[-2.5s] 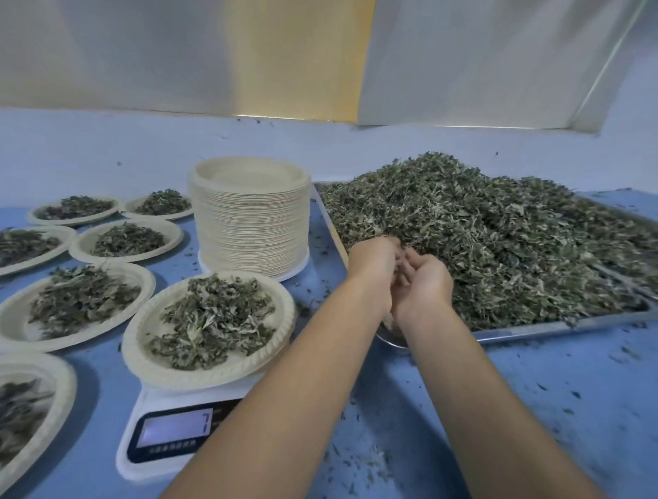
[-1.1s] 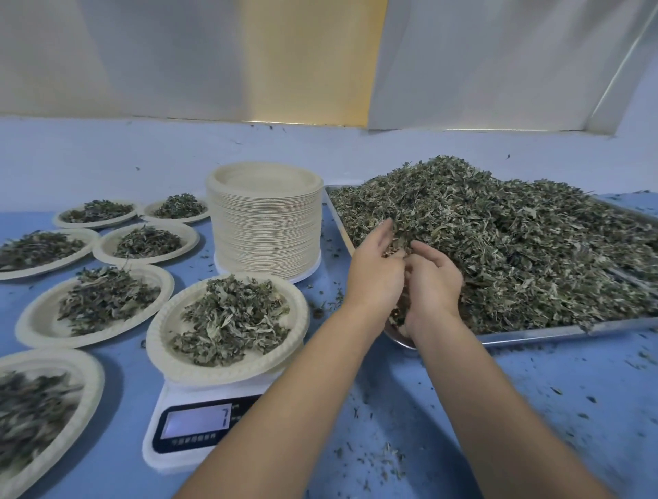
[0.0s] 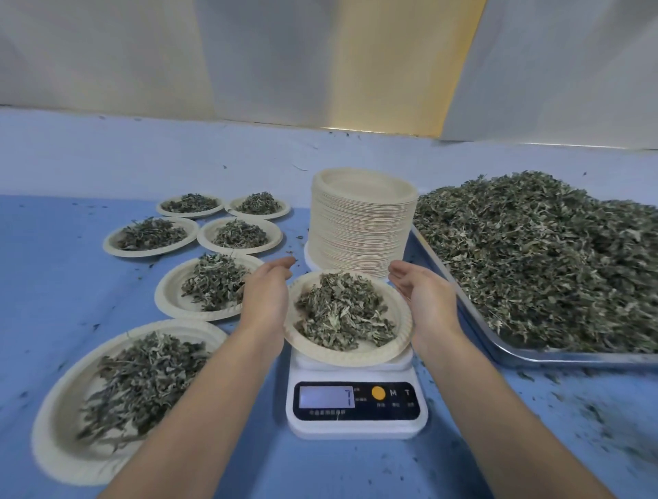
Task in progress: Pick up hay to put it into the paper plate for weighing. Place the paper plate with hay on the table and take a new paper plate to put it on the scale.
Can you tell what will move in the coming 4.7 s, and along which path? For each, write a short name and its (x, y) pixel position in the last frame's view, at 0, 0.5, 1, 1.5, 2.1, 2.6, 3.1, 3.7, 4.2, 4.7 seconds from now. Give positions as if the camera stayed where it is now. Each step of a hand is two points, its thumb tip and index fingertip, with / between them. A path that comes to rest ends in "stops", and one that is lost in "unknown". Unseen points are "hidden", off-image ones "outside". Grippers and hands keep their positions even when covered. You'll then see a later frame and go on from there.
paper plate filled with hay: (347, 317) (320, 303) (164, 266) (98, 290) (106, 288) (92, 290) stops
beige paper plate: (365, 187) (365, 187) (365, 187) (365, 187) (365, 187) (365, 187) (365, 187) (365, 183) (346, 163) (353, 233)
left hand: (283, 274)/(298, 256) (270, 271)/(273, 263) (93, 259)/(100, 246) (24, 306)/outside (25, 290)/(29, 295) (177, 212)/(186, 204) (303, 215)/(319, 202) (301, 221)/(319, 207) (302, 190)/(316, 199) (283, 223)/(286, 228)
right hand: (402, 286)/(390, 264) (373, 276)/(362, 253) (249, 238)/(231, 232) (226, 239)/(209, 236) (223, 252)/(210, 241) (267, 221)/(257, 214) (360, 182)/(354, 178) (366, 195)/(350, 187) (352, 211)/(338, 200) (423, 207)/(431, 183)

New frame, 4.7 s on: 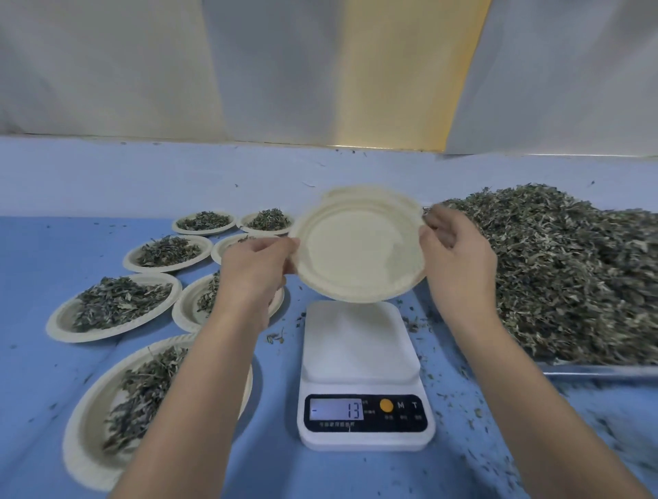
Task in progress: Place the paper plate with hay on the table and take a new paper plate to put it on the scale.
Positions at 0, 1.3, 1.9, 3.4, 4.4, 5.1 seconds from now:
beige paper plate: (359, 250) (353, 333) (358, 333) stops
left hand: (292, 242)/(295, 247) (293, 289)/(289, 319) (414, 273)/(420, 285) (467, 266)/(477, 278) (465, 268)/(473, 284) (460, 275)/(477, 289)
right hand: (425, 224)/(433, 201) (411, 296)/(423, 316) (493, 290)/(490, 272) (494, 287)/(506, 273) (470, 286)/(474, 280) (475, 293)/(482, 305)

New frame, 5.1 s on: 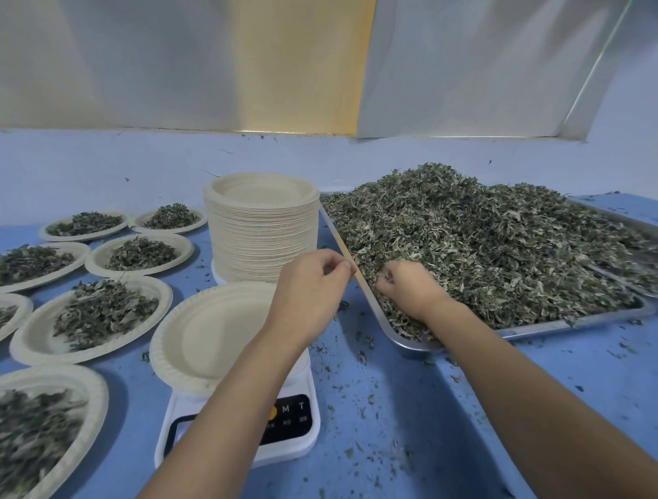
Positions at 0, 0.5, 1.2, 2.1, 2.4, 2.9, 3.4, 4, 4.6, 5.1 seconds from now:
handful of dried hay: (396, 278) (398, 264) (184, 271) (190, 293) (195, 292) (181, 295) (184, 318) (183, 337) stops
left hand: (347, 259)/(362, 273) (322, 248)/(344, 258) (203, 228)/(243, 231) (223, 244)/(239, 248) (213, 249)/(240, 250) (172, 243)/(181, 244) (155, 236)/(164, 237) (152, 240)/(164, 240) (157, 243)/(169, 243) (158, 245)/(168, 245)
right hand: (379, 275)/(386, 286) (396, 225)/(385, 235) (224, 229)/(229, 255) (211, 253)/(222, 250) (211, 247)/(221, 253) (229, 250)/(237, 263) (216, 262)/(232, 282) (242, 229)/(223, 225) (229, 239)/(211, 236) (239, 259)/(207, 241)

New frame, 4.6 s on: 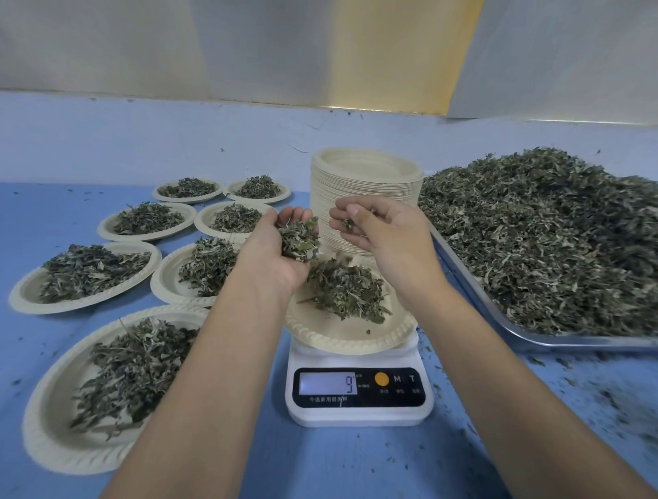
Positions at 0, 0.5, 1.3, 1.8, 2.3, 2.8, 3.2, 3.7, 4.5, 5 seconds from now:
left hand: (277, 208)/(295, 208) (278, 209)/(294, 209) (290, 204)/(311, 209) (285, 210)/(303, 214) (273, 208)/(292, 212) (272, 209)/(290, 210) (274, 208)/(291, 210) (304, 201)/(327, 199) (317, 189)/(348, 195) (336, 186)/(364, 189)
right hand: (350, 208)/(337, 204) (356, 229)/(331, 209) (300, 253)/(299, 219) (330, 221)/(329, 212) (342, 203)/(348, 232) (347, 206)/(355, 229) (347, 210)/(331, 215) (313, 238)/(314, 202) (342, 232)/(340, 225) (370, 221)/(355, 221)

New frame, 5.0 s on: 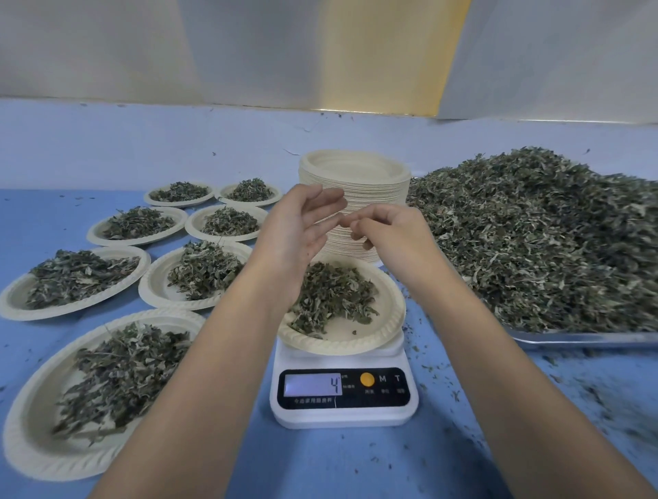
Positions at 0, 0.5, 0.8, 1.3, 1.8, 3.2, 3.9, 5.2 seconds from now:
handful of dried hay: hidden hidden hidden (499, 299) (478, 292) (350, 236) (326, 232) (293, 240)
left hand: (320, 188)/(348, 191) (401, 201)/(419, 202) (451, 213)/(478, 213) (466, 227)/(496, 226) (464, 233)/(495, 234) (319, 185)/(356, 190) (310, 203)/(329, 207) (275, 210)/(287, 212)
right hand: (355, 222)/(340, 222) (465, 235)/(449, 226) (488, 274)/(498, 255) (496, 324)/(475, 281) (477, 309)/(450, 271) (345, 243)/(340, 217) (323, 246)/(311, 219) (319, 252)/(319, 260)

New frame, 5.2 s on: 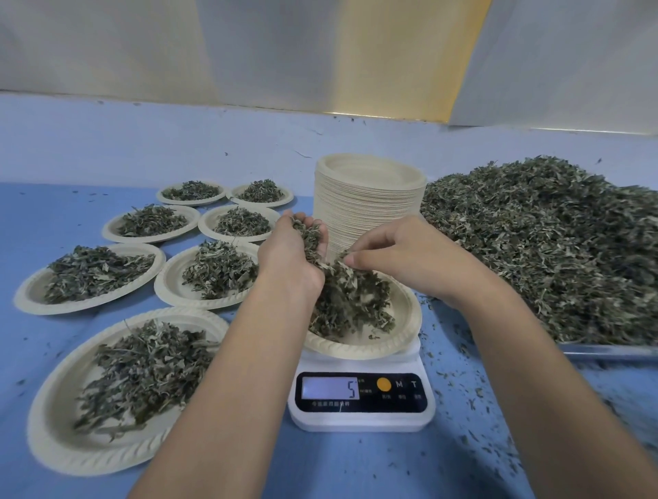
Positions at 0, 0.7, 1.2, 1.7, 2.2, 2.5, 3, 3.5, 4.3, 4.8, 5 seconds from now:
handful of dried hay: (311, 243) (300, 238) (299, 240) (300, 240) (306, 240) (310, 238) (331, 235) (327, 238) (476, 253) (524, 305) hidden
left hand: (293, 212)/(306, 215) (284, 209)/(298, 212) (282, 212)/(295, 215) (283, 215)/(296, 216) (291, 214)/(303, 216) (296, 209)/(308, 213) (328, 205)/(341, 210) (319, 212)/(336, 209) (473, 223)/(490, 219) (531, 216)/(566, 233) (544, 223)/(553, 228)
right hand: (339, 256)/(338, 264) (362, 211)/(369, 221) (361, 249)/(348, 233) (350, 239)/(344, 228) (348, 221)/(349, 211) (346, 235)/(342, 215) (333, 236)/(328, 221) (346, 219)/(346, 196) (498, 236)/(493, 229) (570, 261)/(543, 247) (555, 266)/(545, 240)

